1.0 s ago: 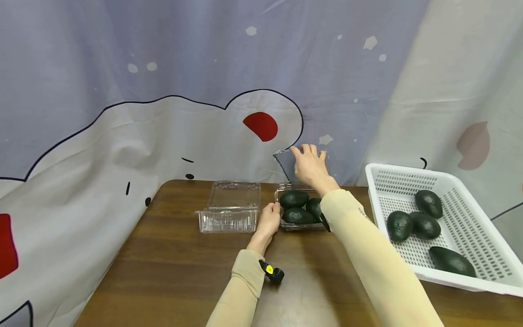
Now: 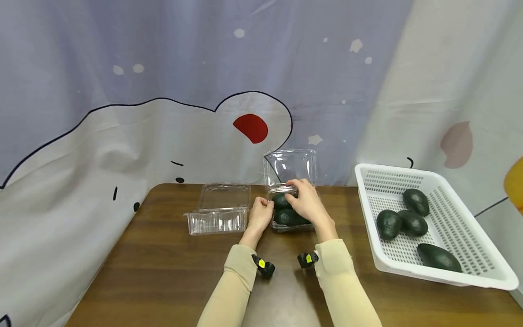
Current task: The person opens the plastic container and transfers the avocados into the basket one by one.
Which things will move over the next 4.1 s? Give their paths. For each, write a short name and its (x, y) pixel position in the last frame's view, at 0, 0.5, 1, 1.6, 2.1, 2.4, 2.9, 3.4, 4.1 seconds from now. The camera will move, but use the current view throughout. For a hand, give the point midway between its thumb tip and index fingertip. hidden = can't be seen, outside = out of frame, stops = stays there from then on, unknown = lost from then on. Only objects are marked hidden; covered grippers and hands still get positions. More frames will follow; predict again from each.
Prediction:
dark green avocado: (290, 217) (290, 217) (289, 217) (288, 214) (287, 208) (286, 207) (289, 204) (291, 194) (339, 154)
right hand: (284, 190) (285, 213) (279, 214) (279, 213) (278, 207) (279, 206) (282, 201) (285, 191) (327, 154)

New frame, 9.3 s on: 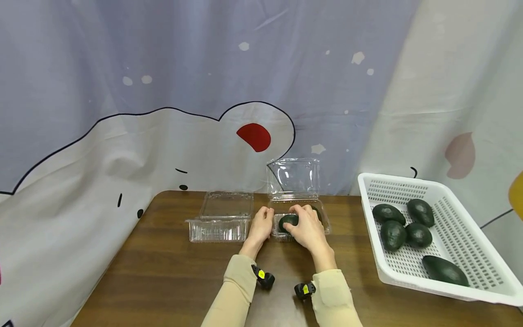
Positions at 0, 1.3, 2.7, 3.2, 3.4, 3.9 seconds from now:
dark green avocado: (293, 223) (286, 221) (292, 209) (303, 193) (322, 177) hidden
right hand: (285, 217) (278, 217) (286, 205) (297, 189) (316, 175) unknown

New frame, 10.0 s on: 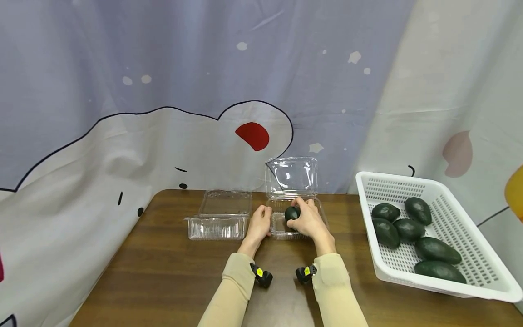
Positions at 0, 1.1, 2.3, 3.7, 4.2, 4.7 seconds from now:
dark green avocado: (294, 216) (299, 209) (380, 186) (399, 257) (399, 257) (403, 258)
right hand: (290, 214) (295, 207) (371, 186) (394, 254) (394, 255) unknown

